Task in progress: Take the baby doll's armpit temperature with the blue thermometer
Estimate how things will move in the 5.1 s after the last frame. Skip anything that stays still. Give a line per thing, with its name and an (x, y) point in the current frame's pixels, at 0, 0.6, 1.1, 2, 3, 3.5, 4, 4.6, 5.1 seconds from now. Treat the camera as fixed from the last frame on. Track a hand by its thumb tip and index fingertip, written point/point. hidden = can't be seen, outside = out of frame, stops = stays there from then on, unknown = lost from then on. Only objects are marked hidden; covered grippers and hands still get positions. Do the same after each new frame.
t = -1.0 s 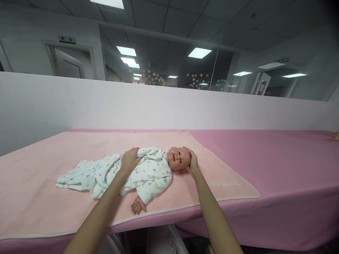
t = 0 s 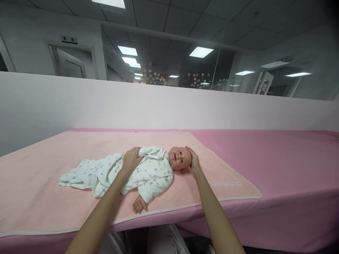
blue and white thermometer: hidden hidden hidden hidden (159, 153) (153, 150) (147, 150) (147, 152) (178, 165)
left hand: (142, 155)/(142, 151) (142, 155)/(142, 151) (142, 155)/(142, 151) (146, 156)/(146, 157) (141, 153)/(142, 149) (144, 153)/(146, 148) (137, 150)/(141, 153) (136, 150)/(138, 156) (141, 153)/(143, 158)
right hand: (189, 148)/(186, 147) (189, 148)/(186, 147) (190, 148)/(186, 147) (189, 152)/(187, 151) (170, 150)/(168, 149) (170, 148)/(169, 148) (160, 150)/(160, 151) (158, 152)/(158, 151) (194, 167)/(193, 164)

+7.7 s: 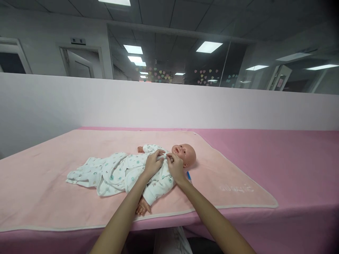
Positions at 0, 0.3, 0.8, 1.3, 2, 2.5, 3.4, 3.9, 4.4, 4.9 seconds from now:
left hand: (162, 158)/(165, 153) (162, 159)/(165, 154) (161, 158)/(164, 157) (154, 162)/(155, 156) (152, 162)/(154, 159) (152, 162)/(154, 159) (152, 161)/(154, 159) (153, 163)/(155, 160) (140, 167)/(142, 162) (140, 167)/(143, 162)
right hand: (169, 158)/(166, 156) (169, 158)/(166, 158) (169, 159)/(164, 158) (157, 159)/(153, 159) (160, 159)/(156, 160) (160, 158)/(156, 160) (160, 158)/(156, 159) (156, 160)/(152, 160) (149, 164)/(148, 162) (152, 160)/(151, 162)

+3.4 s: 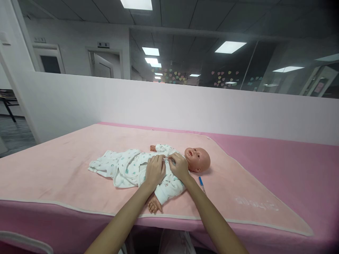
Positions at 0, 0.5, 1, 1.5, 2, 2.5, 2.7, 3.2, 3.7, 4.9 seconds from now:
left hand: (164, 162)/(166, 160) (165, 164)/(167, 161) (152, 166)/(154, 160) (153, 166)/(156, 161) stops
right hand: (172, 160)/(168, 160) (169, 161)/(164, 160) (162, 164)/(160, 162) (165, 160)/(163, 162) stops

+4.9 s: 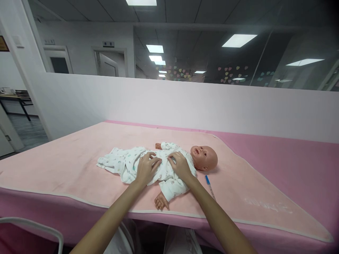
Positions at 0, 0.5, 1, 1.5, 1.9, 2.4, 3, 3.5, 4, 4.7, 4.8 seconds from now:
left hand: (159, 161)/(162, 161) (161, 162)/(161, 162) (161, 163)/(162, 162) (161, 163)/(160, 164) (160, 163)/(163, 161) (159, 161)/(161, 162) (152, 156)/(153, 157) (151, 156)/(153, 156) (134, 151)/(131, 156) (145, 151)/(134, 161) (142, 151)/(133, 161)

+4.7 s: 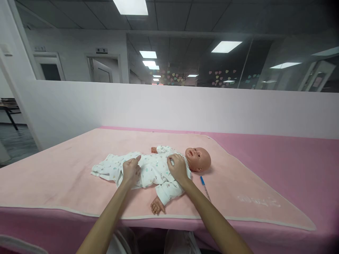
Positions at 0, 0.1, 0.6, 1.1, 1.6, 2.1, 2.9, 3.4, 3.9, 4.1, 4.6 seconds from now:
blue and white thermometer: (205, 188) (205, 188) (205, 188) (205, 188) (207, 192) (167, 158) (166, 150) (164, 150) stops
left hand: (140, 156)/(130, 166) (137, 156)/(128, 166) (133, 174)/(135, 175) (159, 150)/(161, 148) (154, 150)/(155, 148) (155, 151)/(156, 151) (152, 148)/(157, 150) (153, 148)/(155, 153) (152, 149)/(154, 152) (152, 149)/(154, 152) (153, 149)/(156, 150)
right hand: (170, 159)/(168, 161) (170, 159)/(168, 161) (192, 161)/(189, 160) (215, 207)/(213, 210) (217, 204)/(216, 209) (186, 148)/(184, 150) (178, 151)/(179, 151) (177, 151)/(178, 151) stops

